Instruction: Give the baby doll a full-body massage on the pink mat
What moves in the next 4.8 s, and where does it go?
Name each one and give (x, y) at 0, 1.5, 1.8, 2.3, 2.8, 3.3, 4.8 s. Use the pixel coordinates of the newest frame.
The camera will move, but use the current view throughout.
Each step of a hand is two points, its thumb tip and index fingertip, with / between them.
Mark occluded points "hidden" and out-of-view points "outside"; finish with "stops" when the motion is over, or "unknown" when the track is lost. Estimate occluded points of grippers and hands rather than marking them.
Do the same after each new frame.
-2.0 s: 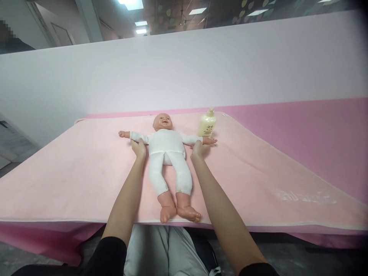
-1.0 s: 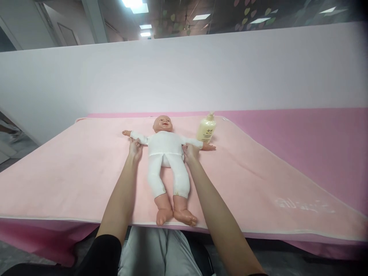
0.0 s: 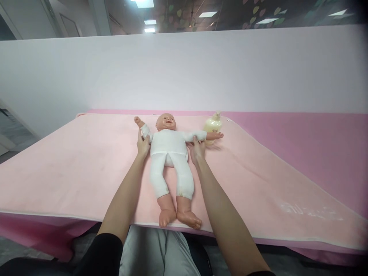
left hand: (148, 135)/(140, 128) (153, 139)/(151, 134) (151, 143)/(148, 142) (152, 132)/(153, 134) (153, 130)/(153, 136) (152, 142)/(148, 139) (151, 142)/(146, 142)
right hand: (194, 136)/(197, 134) (186, 143)/(185, 139) (192, 148)/(191, 144) (186, 138)/(185, 135) (187, 132)/(186, 139) (186, 143)/(186, 141) (188, 145)/(188, 143)

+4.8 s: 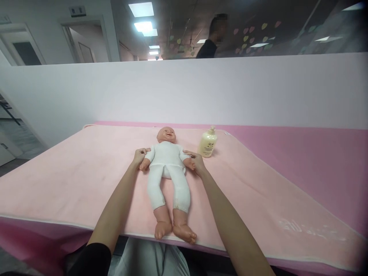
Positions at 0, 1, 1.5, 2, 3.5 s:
left hand: (152, 154)/(147, 154) (154, 146)/(152, 142) (152, 154)/(148, 153) (153, 145)/(153, 145) (152, 142)/(151, 149)
right hand: (187, 158)/(186, 156) (181, 145)/(184, 151) (183, 156)/(185, 156) (182, 147)/(183, 150) (181, 143)/(184, 150)

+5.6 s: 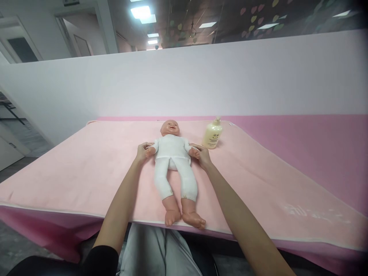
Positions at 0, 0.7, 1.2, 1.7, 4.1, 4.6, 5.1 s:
left hand: (155, 150)/(153, 147) (155, 136)/(152, 144) (155, 148)/(154, 146) (156, 139)/(156, 141) (136, 139)/(140, 140) (130, 143)/(125, 141) (131, 147)/(134, 145)
right hand: (191, 149)/(190, 146) (185, 136)/(188, 142) (188, 148)/(189, 147) (187, 141)/(187, 141) (194, 145)/(198, 145) (213, 145)/(216, 147) (217, 148)/(232, 146)

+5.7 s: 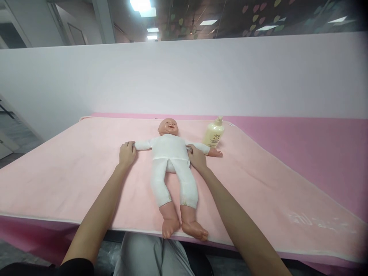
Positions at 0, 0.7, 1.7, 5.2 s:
left hand: (134, 147)/(136, 143) (142, 149)/(144, 141) (168, 192)/(178, 186) (165, 160)/(166, 150)
right hand: (190, 151)/(185, 147) (191, 151)/(192, 148) (200, 145)/(200, 144) (186, 147)/(185, 136)

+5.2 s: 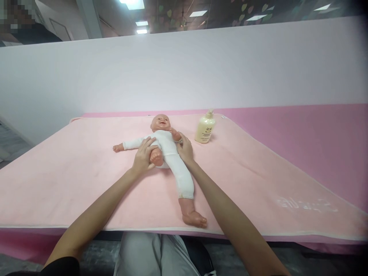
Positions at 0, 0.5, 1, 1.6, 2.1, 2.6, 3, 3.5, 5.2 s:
left hand: (158, 157)/(157, 147) (160, 184)/(159, 171) (147, 155)/(140, 142) (152, 155)/(152, 145) (160, 177)/(158, 169) (162, 180)/(160, 181) (157, 157)/(159, 147) (165, 190)/(166, 187) (169, 193)/(172, 193)

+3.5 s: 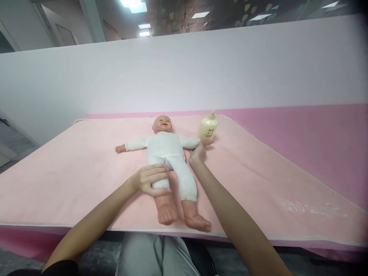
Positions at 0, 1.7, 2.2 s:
left hand: (166, 191)/(168, 188) (171, 193)/(174, 194) (152, 155)/(149, 142)

